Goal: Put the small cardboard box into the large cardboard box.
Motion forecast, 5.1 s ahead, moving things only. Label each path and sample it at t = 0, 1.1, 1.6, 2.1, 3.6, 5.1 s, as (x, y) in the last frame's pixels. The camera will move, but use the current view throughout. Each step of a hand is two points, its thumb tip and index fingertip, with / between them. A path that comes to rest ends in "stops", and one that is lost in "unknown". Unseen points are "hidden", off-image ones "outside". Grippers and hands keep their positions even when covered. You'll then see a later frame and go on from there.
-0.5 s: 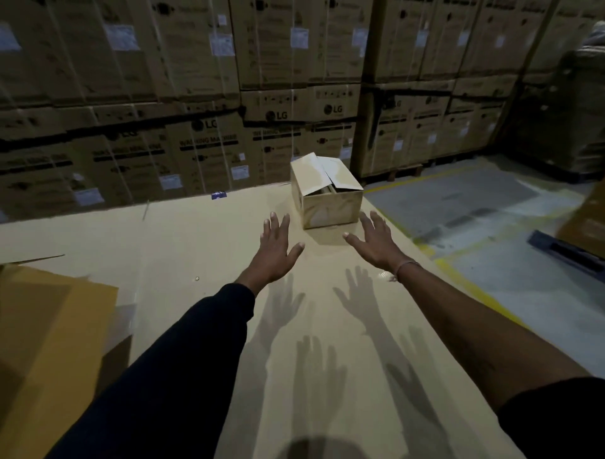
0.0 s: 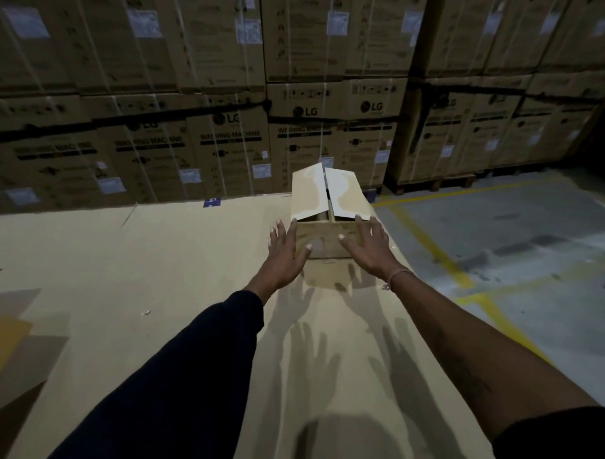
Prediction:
small cardboard box with white torn patches: (328, 211) (316, 241) (258, 374) outside hidden outside
left hand: (310, 246)/(294, 221) (305, 244)/(286, 230) (232, 409)/(203, 364) outside unknown
right hand: (341, 237)/(358, 217) (326, 242)/(340, 227) (265, 401)/(295, 345) outside unknown

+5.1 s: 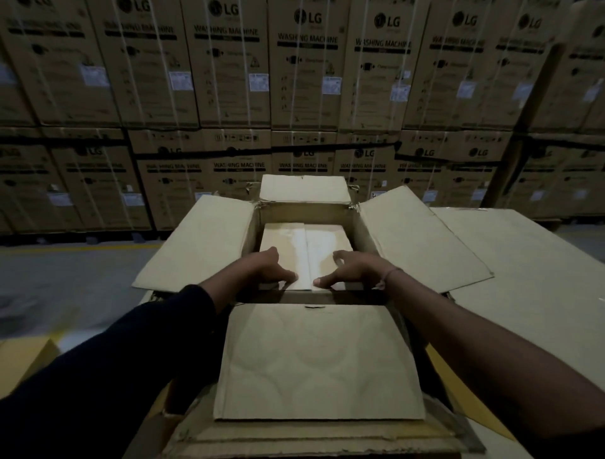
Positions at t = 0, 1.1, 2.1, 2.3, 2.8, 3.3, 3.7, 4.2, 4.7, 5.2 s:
small cardboard box with white torn patches: (304, 258) (307, 278) (297, 273) (299, 275) (307, 273) (306, 261) stops
left hand: (296, 278)/(270, 255) (296, 269)/(279, 268) (252, 258)/(254, 261) (247, 269)/(252, 266) (274, 279)/(294, 247) (268, 234)/(290, 220) (285, 239)/(297, 224) (288, 230)/(296, 215) (292, 239)/(300, 220) (286, 245)/(285, 217)
right hand: (313, 281)/(336, 254) (327, 312)/(337, 273) (342, 284)/(349, 272) (347, 293)/(345, 271) (336, 285)/(339, 286) (339, 283)/(349, 287) (348, 293)/(348, 277) (341, 299)/(341, 289) (339, 289)/(333, 266) (325, 269)/(336, 234)

